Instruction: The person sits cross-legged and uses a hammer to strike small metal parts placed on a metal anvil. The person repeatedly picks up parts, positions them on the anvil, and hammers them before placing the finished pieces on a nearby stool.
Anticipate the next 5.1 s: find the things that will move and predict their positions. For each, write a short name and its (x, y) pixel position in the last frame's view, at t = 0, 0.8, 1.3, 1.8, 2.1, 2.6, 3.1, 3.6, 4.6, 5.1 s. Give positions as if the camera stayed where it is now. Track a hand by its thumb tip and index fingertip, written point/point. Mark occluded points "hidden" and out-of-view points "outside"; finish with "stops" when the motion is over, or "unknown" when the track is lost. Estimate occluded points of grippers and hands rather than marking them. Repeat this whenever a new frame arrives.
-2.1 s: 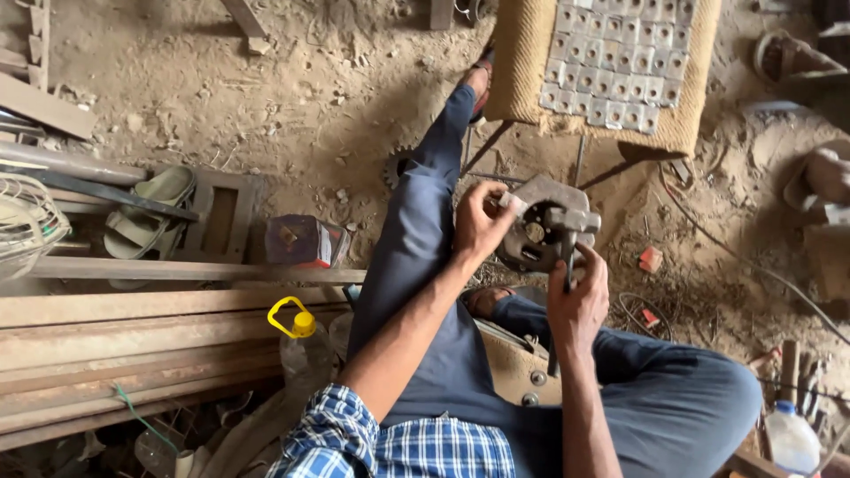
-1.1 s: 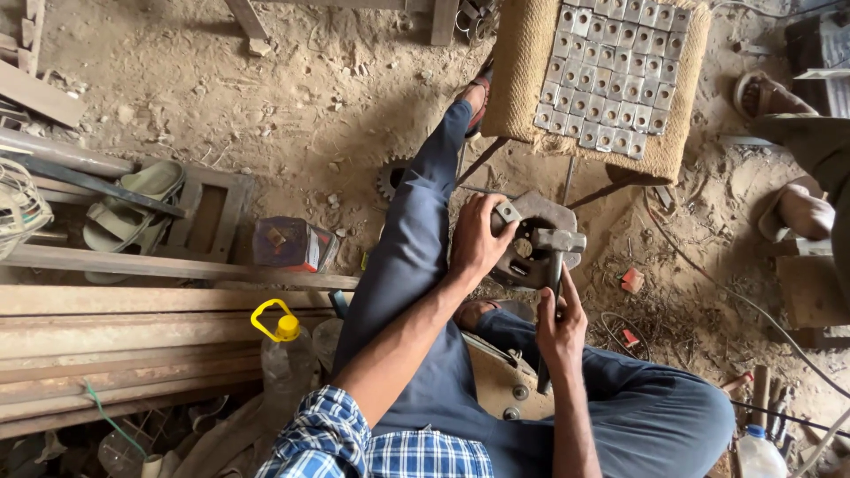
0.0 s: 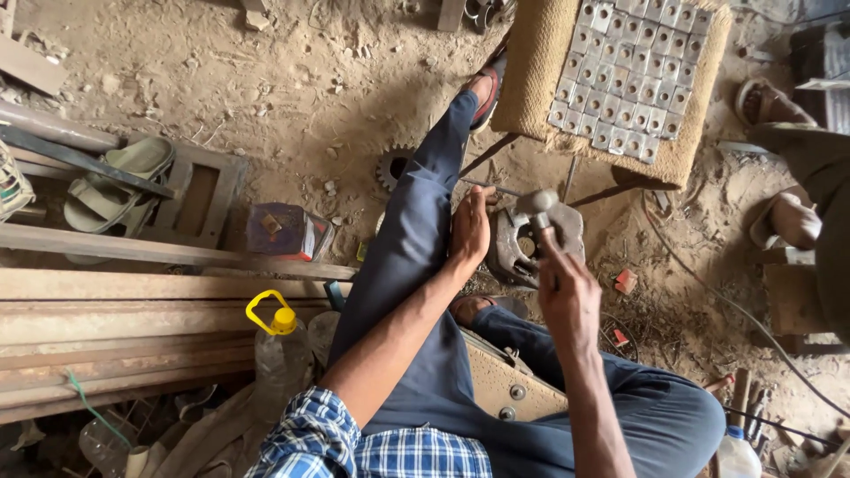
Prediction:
ball-peen hammer: (549, 242) (558, 273) (560, 278) (561, 277) (563, 279) (564, 277) (564, 277) (561, 267) (568, 235) (547, 245)
small square metal plate with hole: hidden (515, 214) (520, 197) (511, 186) (512, 189) (515, 208) (520, 215) (521, 215) (521, 215) hidden
left hand: (473, 186)/(491, 189) (525, 229)/(512, 201) (525, 215)/(511, 189) (507, 204)/(505, 172) (513, 206)/(510, 179) (530, 219)/(512, 190) (531, 230)/(513, 195) (493, 192)/(497, 192) (487, 193)/(511, 203) (480, 190)/(506, 200)
right hand: (549, 258)/(556, 229) (556, 300)/(567, 271) (559, 301)/(575, 272) (561, 302)/(578, 272) (562, 302)/(580, 273) (562, 301)/(581, 271) (561, 301)/(579, 272) (561, 294)/(574, 266) (564, 262)/(571, 231) (545, 271)/(547, 238)

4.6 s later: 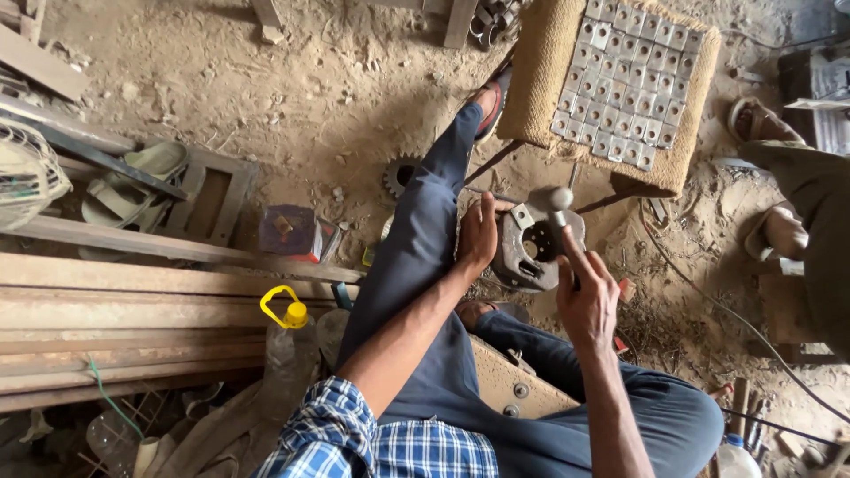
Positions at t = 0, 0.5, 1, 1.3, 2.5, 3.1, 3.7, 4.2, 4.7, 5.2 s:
ball-peen hammer: (566, 236) (545, 246) (545, 244) (552, 244) (554, 289) (554, 289) (554, 289) (554, 289) (554, 289) (543, 268)
small square metal plate with hole: (522, 216) hidden hidden hidden (553, 236) hidden hidden hidden hidden hidden
left hand: (489, 193)/(511, 205) (482, 191)/(506, 202) (482, 191)/(507, 204) (513, 203)/(509, 201) (547, 251)/(559, 241) (555, 241)/(551, 209) (535, 220)/(532, 194) (532, 217)/(529, 193) (535, 222)/(531, 222) (531, 271)/(529, 257)
right hand: (563, 260)/(570, 230) (544, 269)/(546, 237) (547, 264)/(548, 235) (553, 265)/(565, 234) (559, 257)/(559, 246) (633, 230)/(622, 230) (666, 172)/(656, 177) (663, 169)/(653, 180) (672, 182)/(667, 180) (561, 276)/(562, 250)

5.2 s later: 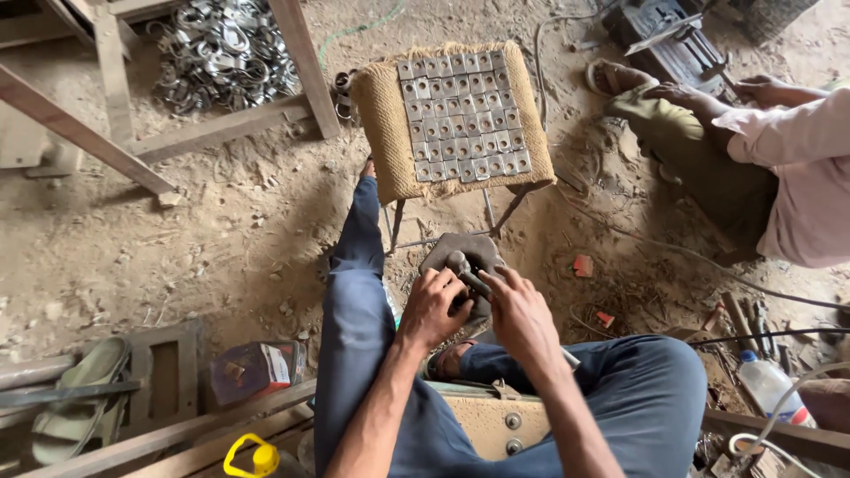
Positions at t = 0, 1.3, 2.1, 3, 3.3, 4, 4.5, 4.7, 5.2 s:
small square metal plate with hole: hidden hidden (403, 266) (420, 267) (424, 264) (429, 258) stops
left hand: (471, 303)/(465, 291) (462, 289)/(454, 288) (417, 265)/(400, 252) (431, 272)/(411, 251) (439, 272)/(412, 245) (411, 275)/(411, 261) (414, 289)/(422, 289) (412, 290)/(420, 292) (417, 279)/(410, 262)

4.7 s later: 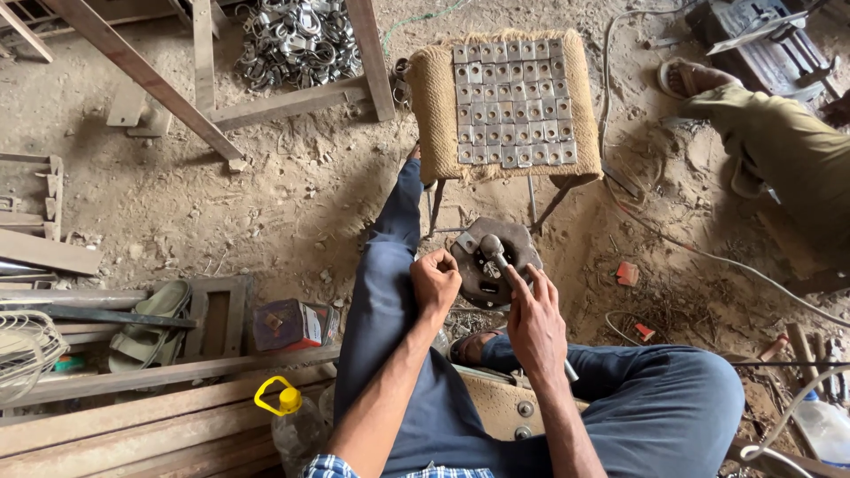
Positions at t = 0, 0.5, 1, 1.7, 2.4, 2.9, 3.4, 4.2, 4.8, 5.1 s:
left hand: (446, 271)/(453, 273) (451, 259)/(447, 243) (433, 237)/(445, 234) (405, 246)/(447, 241) (407, 244)/(446, 242) (406, 243)/(447, 241) (407, 243)/(446, 241) (474, 257)/(456, 231) (442, 238)/(449, 228) (437, 238)/(443, 230)

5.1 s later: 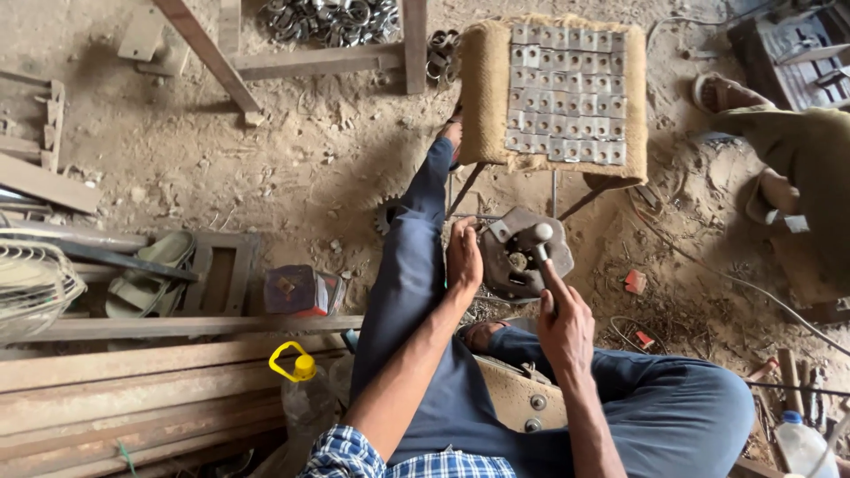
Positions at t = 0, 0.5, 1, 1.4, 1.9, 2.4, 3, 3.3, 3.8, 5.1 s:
ball-peen hammer: (547, 267) (532, 257) (556, 274) (553, 281) (555, 281) (553, 281) (554, 282) (554, 281) (553, 281) (544, 257)
left hand: (468, 223)/(473, 215) (461, 222)/(468, 210) (503, 236)/(484, 213) (506, 245)/(492, 221) (506, 237)/(497, 223) (506, 238)/(480, 212) (499, 236)/(481, 233) (497, 237)/(483, 229) (507, 242)/(485, 219) (488, 227)/(484, 217)
right hand: (546, 290)/(550, 257) (532, 281)/(532, 243) (555, 295)/(562, 263) (552, 302)/(560, 270) (553, 302)/(562, 271) (552, 302)/(561, 273) (553, 304)/(562, 272) (553, 303)/(562, 271) (552, 304)/(562, 272) (545, 279)/(546, 244)

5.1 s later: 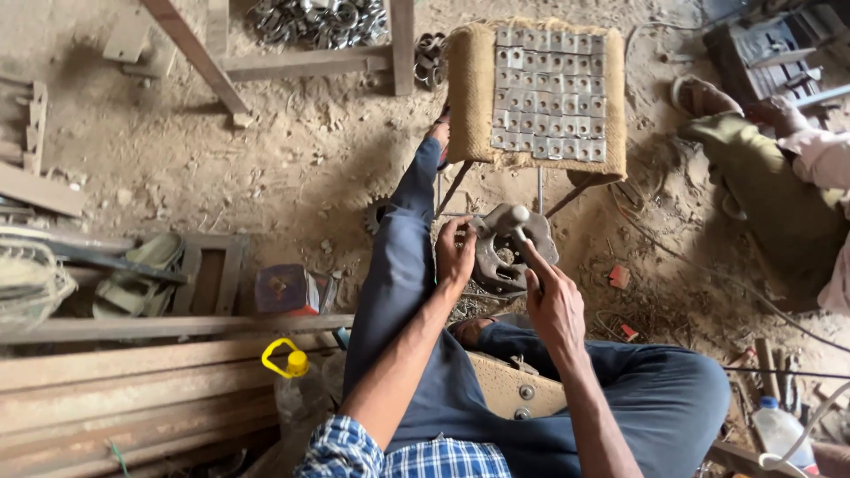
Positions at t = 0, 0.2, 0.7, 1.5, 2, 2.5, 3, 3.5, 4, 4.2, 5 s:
ball-peen hammer: (529, 251) (541, 276) (547, 286) (546, 283) (545, 281) (545, 280) (544, 281) (544, 281) (545, 280) (544, 281) (539, 260)
left hand: (475, 223)/(471, 214) (480, 229)/(470, 215) (474, 233)/(468, 228) (472, 232)/(474, 216) (462, 222)/(469, 221) (454, 226)/(465, 220) (459, 225)/(468, 222) (479, 236)/(479, 216) (479, 232)/(476, 210) (480, 231)/(477, 208) (442, 220)/(448, 209)
right hand: (530, 272)/(531, 238) (538, 296)/(542, 263) (539, 304)/(546, 271) (539, 305)/(548, 271) (539, 303)/(547, 271) (538, 302)/(548, 270) (537, 303)/(547, 269) (538, 303)/(547, 269) (538, 303)/(548, 269) (538, 303)/(547, 269) (540, 283)/(543, 250)

